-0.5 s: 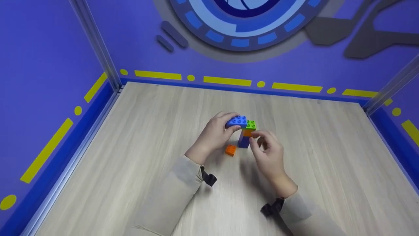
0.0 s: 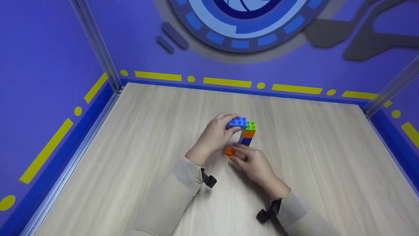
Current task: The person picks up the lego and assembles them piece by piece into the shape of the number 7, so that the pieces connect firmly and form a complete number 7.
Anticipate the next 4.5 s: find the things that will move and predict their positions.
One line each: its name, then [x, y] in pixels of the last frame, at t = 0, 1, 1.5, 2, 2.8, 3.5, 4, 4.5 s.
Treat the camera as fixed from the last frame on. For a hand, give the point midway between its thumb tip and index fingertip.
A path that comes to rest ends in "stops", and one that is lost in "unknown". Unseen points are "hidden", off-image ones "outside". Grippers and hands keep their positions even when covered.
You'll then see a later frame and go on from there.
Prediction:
small orange lego brick: [230, 151] [245, 143] [257, 119] [252, 121] stops
right hand: [234, 155] [247, 144] [261, 122] [255, 124] stops

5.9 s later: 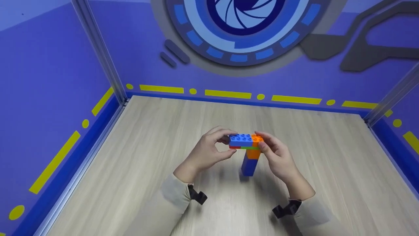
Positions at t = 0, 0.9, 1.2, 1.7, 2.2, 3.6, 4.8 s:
small orange lego brick: [257, 140] [254, 140] [252, 141] [249, 139] [247, 138] [244, 141] [241, 144]
multicolored lego assembly: [249, 150] [249, 152] [247, 152] [245, 151] [244, 149] [240, 152] [238, 154]
left hand: [239, 145] [237, 145] [236, 145] [231, 143] [228, 143] [225, 145] [222, 149]
right hand: [258, 140] [258, 142] [257, 145] [254, 147] [254, 147] [249, 152] [246, 155]

